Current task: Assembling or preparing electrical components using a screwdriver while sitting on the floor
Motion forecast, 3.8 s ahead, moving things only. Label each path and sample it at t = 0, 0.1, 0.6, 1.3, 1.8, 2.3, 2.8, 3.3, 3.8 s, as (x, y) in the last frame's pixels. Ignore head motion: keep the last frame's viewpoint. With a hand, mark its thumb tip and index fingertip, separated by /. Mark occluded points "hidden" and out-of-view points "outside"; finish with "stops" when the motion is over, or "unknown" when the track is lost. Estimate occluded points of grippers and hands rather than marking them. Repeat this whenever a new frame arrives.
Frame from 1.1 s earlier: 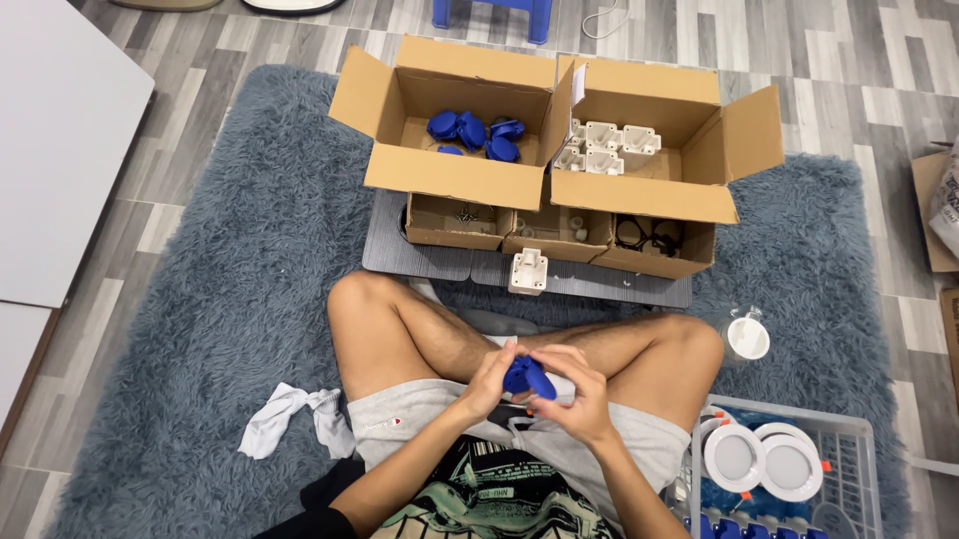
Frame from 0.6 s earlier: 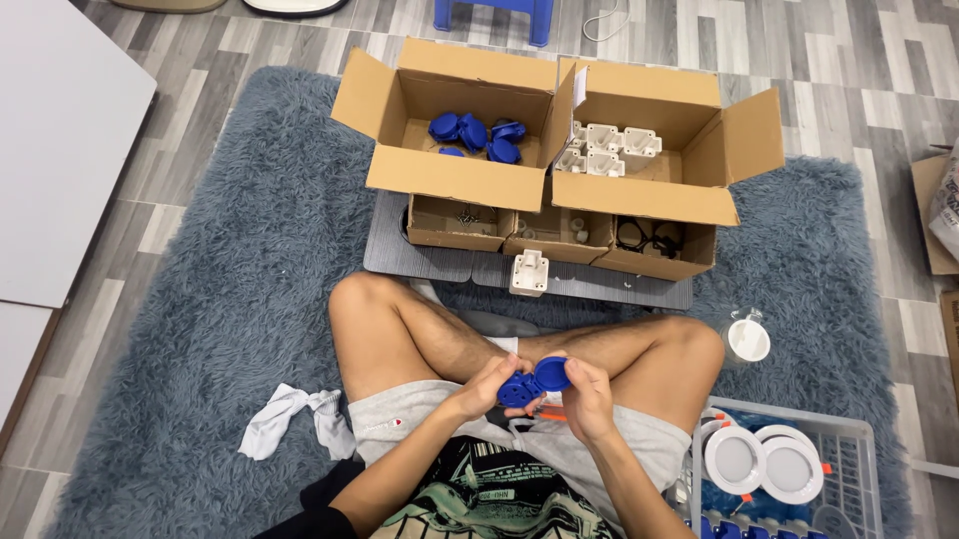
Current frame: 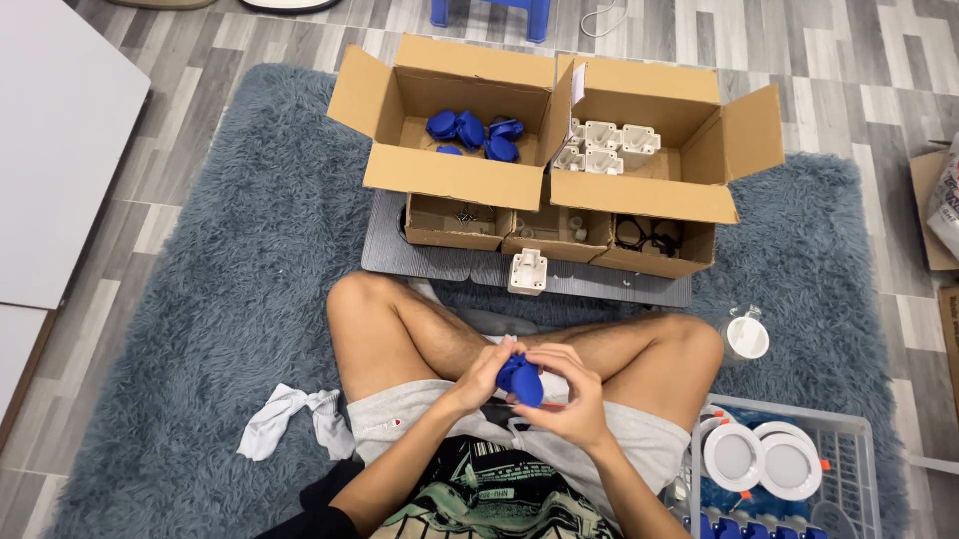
blue socket with hinged cap: (520, 379) (520, 379) (520, 377) (523, 373) (531, 359) (533, 351) stops
left hand: (510, 333)/(533, 373) (508, 333)/(530, 370) (513, 338)/(538, 380) (510, 333)/(536, 366) (524, 357)/(536, 338) (538, 377)/(535, 326) (538, 374)/(538, 332) (533, 362)/(538, 330) (527, 378)/(536, 361)
right hand: (513, 408)/(528, 360) (510, 409)/(527, 359) (537, 390)/(530, 357) (530, 393)/(529, 351) (520, 382)/(543, 335) (546, 366)/(553, 332) (552, 362)/(551, 328) (540, 369)/(543, 347) (546, 370)/(549, 335)

